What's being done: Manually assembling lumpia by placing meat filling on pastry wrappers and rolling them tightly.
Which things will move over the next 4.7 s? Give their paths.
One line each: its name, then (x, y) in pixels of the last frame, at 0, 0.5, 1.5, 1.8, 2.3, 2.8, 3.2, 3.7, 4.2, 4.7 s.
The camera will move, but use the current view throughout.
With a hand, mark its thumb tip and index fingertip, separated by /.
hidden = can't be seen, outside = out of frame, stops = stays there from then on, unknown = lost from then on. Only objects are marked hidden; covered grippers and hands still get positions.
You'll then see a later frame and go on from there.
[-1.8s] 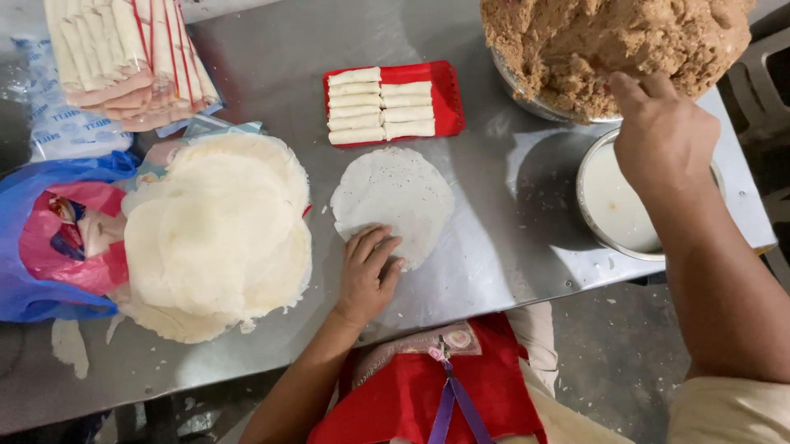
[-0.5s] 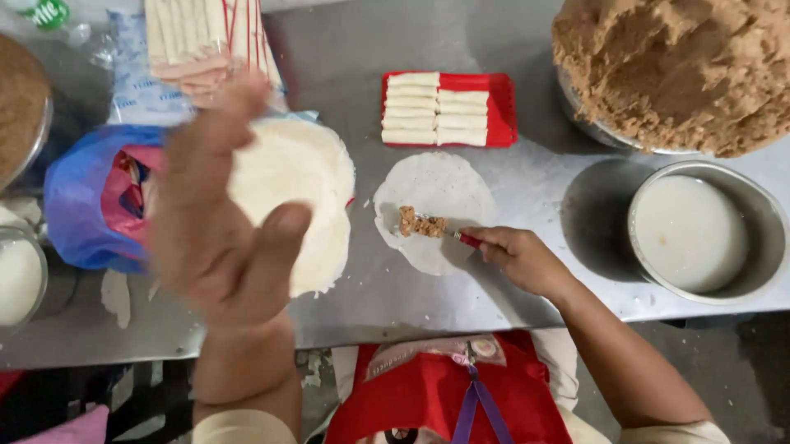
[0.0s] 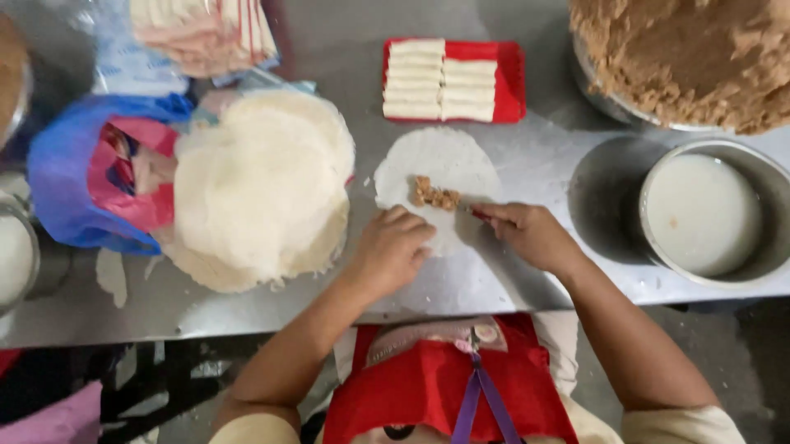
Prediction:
red-handled fork: (470, 211) (469, 209) (513, 218) (484, 219) (502, 221) (510, 214) (528, 232) (504, 218) (548, 190) (510, 210)
round lumpia wrapper: (437, 191) (438, 178) (444, 194) (445, 193) (451, 198) (457, 203) (464, 215) stops
portion of meat filling: (434, 195) (437, 191) (436, 202) (439, 206) (443, 212) (446, 214) (451, 220) stops
left hand: (427, 253)/(434, 235) (436, 215)/(439, 206) (431, 235)/(436, 237) (432, 238)/(437, 237) (432, 238)/(436, 238) (446, 247)/(442, 237) (431, 245)/(431, 186) stops
right hand: (495, 224)/(478, 209) (494, 218)/(473, 205) (541, 221)/(518, 214) (509, 219)/(491, 215) (533, 217)/(516, 216) (537, 213)/(516, 212) (560, 229)/(540, 229) (533, 221)/(513, 213) (578, 217)/(568, 187) (541, 231)/(526, 211)

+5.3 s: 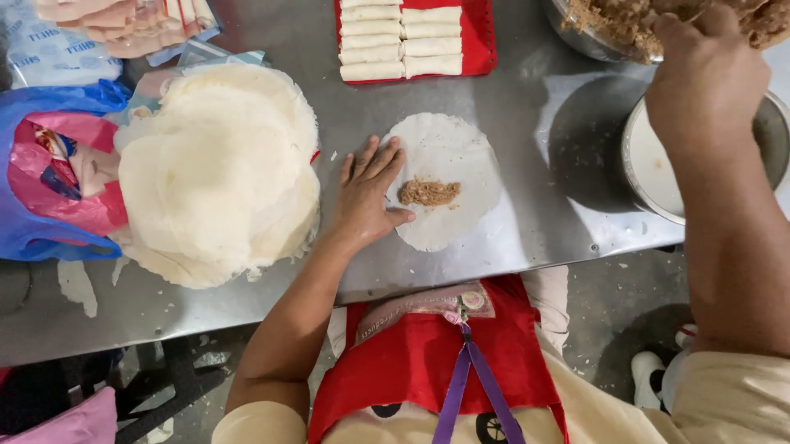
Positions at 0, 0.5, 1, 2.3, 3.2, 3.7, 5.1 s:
red-handled fork: (568, 100) (647, 34) stops
left hand: (410, 216)/(403, 150) (413, 222)/(402, 154) (411, 225)/(410, 209) (429, 203)/(439, 198) (401, 236)/(403, 206) (429, 210)/(445, 187) (427, 210)/(430, 185)
right hand: (672, 59)/(662, 13) (478, 204)/(461, 188) (478, 211)/(474, 170) (463, 204)/(466, 198) (447, 206)/(442, 191) (533, 199)/(545, 176) (446, 221)/(446, 199)

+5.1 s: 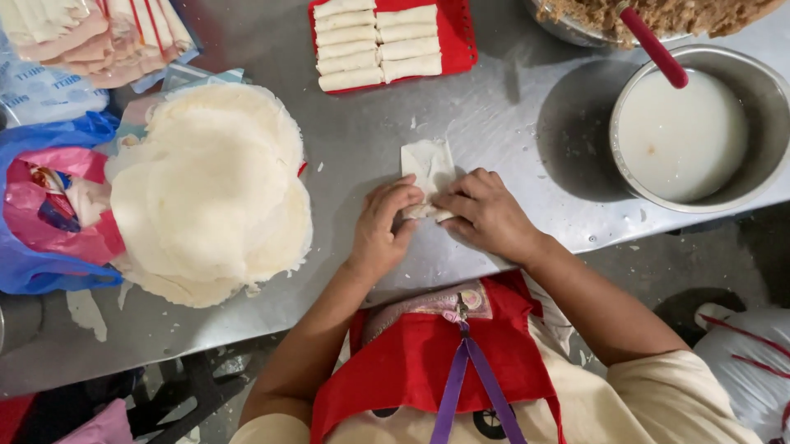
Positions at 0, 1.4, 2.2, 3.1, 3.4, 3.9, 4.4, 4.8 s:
round lumpia wrapper: (427, 183) (433, 175) (433, 156) (405, 135) (396, 137) (409, 3) outside (411, 0)
left hand: (419, 215)/(419, 190) (420, 175)/(423, 178) (411, 164)/(423, 144) (372, 130)/(384, 114) (367, 120)/(368, 101) (363, 119)/(356, 97) (351, 157)/(324, 117) (183, 213)/(173, 213)
right hand: (439, 224)/(437, 202) (444, 167)/(453, 168) (464, 138)/(448, 139) (421, 98)/(419, 85) (404, 146)/(397, 127) outside (405, 41)/outside (374, 199)/(362, 191)

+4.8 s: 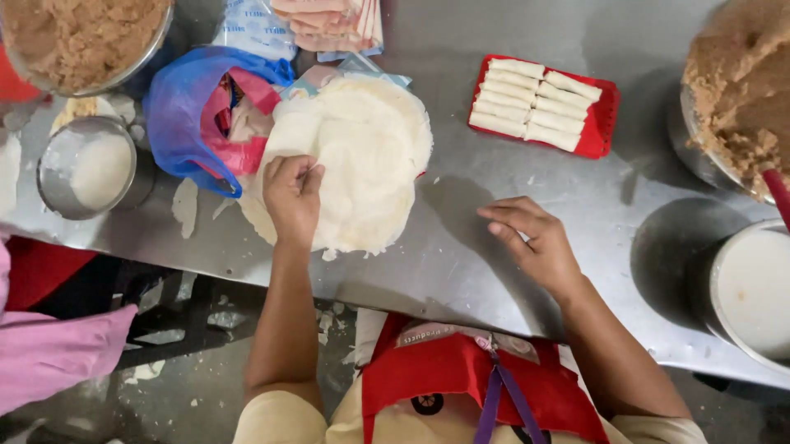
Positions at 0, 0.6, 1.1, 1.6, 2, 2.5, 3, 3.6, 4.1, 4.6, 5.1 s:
red-handled fork: (772, 176) (772, 176) (772, 176) (681, 212) (612, 239) (545, 266) (541, 265) (560, 243) outside (761, 183) (761, 183)
round lumpia wrapper: (352, 154) (545, 167) (568, 209) (568, 209) (568, 209) (551, 205) (550, 208) (542, 206) (558, 203) (533, 218) (540, 221)
left hand: (320, 166)/(315, 163) (486, 193)/(472, 142) (509, 252)/(518, 228) (499, 270)/(505, 265) (497, 267)/(508, 268) (496, 257)/(503, 255) (496, 265)/(500, 266) (497, 267)/(499, 272) (514, 219)/(531, 213) (512, 261)/(511, 260) (522, 256)/(533, 247)
right hand: (488, 225)/(481, 214) (569, 183)/(579, 171) (755, 192)/outside outside outside (574, 283)/(556, 267) (571, 280)/(549, 266) (582, 275)/(569, 251) outside (534, 270)/(534, 265) (527, 287)/(537, 272)

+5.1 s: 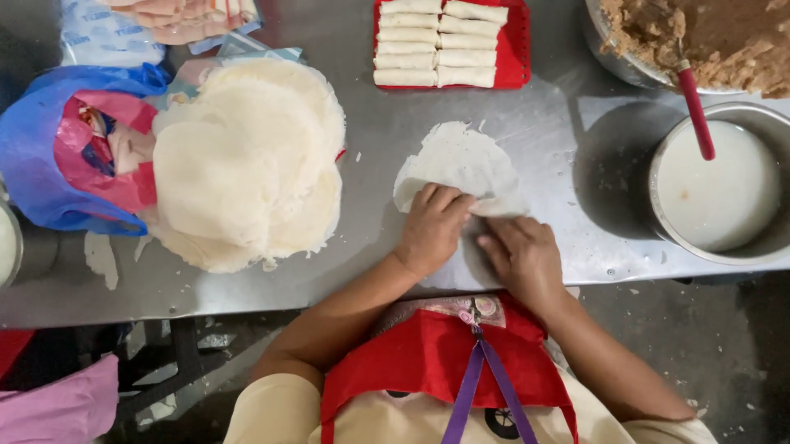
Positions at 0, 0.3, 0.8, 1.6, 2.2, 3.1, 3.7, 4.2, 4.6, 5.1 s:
round lumpia wrapper: (459, 176) (450, 178) (465, 175) (462, 172) (459, 166) (463, 162) (466, 160) (460, 165) (464, 150) (474, 134)
left hand: (465, 211)/(474, 198) (422, 222)/(424, 188) (453, 213)/(462, 216) (445, 220)/(456, 206) (438, 219)/(445, 189) (449, 172)/(449, 172) (456, 175)/(455, 167) (449, 166)/(445, 170) (433, 125)/(435, 130) (454, 160)/(463, 126)
right hand: (479, 240)/(485, 222) (472, 219)/(472, 205) (479, 225)/(483, 207) (472, 205)/(478, 157) (456, 219)/(463, 163) (467, 178)/(474, 169) (456, 186)/(468, 166) (465, 172)/(469, 172) (477, 121)/(484, 122) (488, 137)/(471, 137)

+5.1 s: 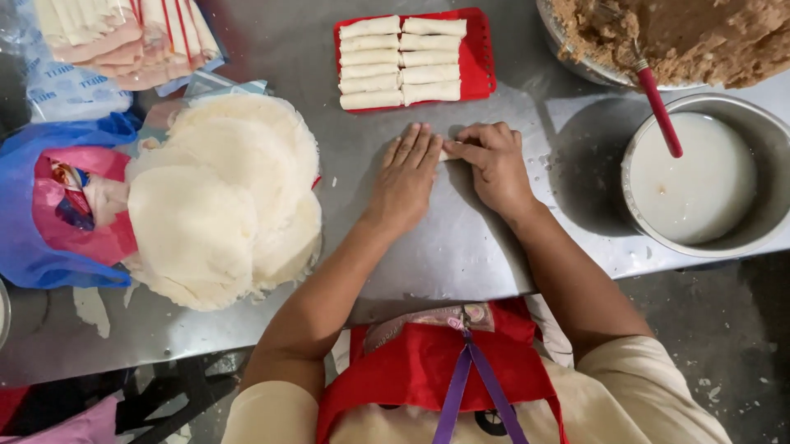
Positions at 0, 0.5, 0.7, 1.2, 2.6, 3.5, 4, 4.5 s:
round lumpia wrapper: (443, 154) (462, 123) (492, 116) (496, 106) hidden hidden (480, 174) (480, 174)
red tray of lumpia rolls: (415, 60) (415, 60) (415, 60) (409, 129) (435, 210) (444, 209) stops
blue plastic bag with pink lining: (64, 202) (64, 202) (64, 202) (64, 202) (64, 202) (49, 196) (20, 181) (33, 190)
left hand: (433, 174)/(437, 140) (458, 151)/(454, 126) (475, 106)/(466, 84) (469, 156)/(440, 99) (388, 209)/(357, 156) (86, 195)/(93, 198) (43, 153)/(37, 180) (67, 186)/(70, 185)
right hand: (463, 149)/(446, 150) (462, 144)/(457, 132) (495, 124)/(480, 128) (500, 121)/(507, 113) (425, 222)/(423, 167) (436, 224)/(438, 179) stops

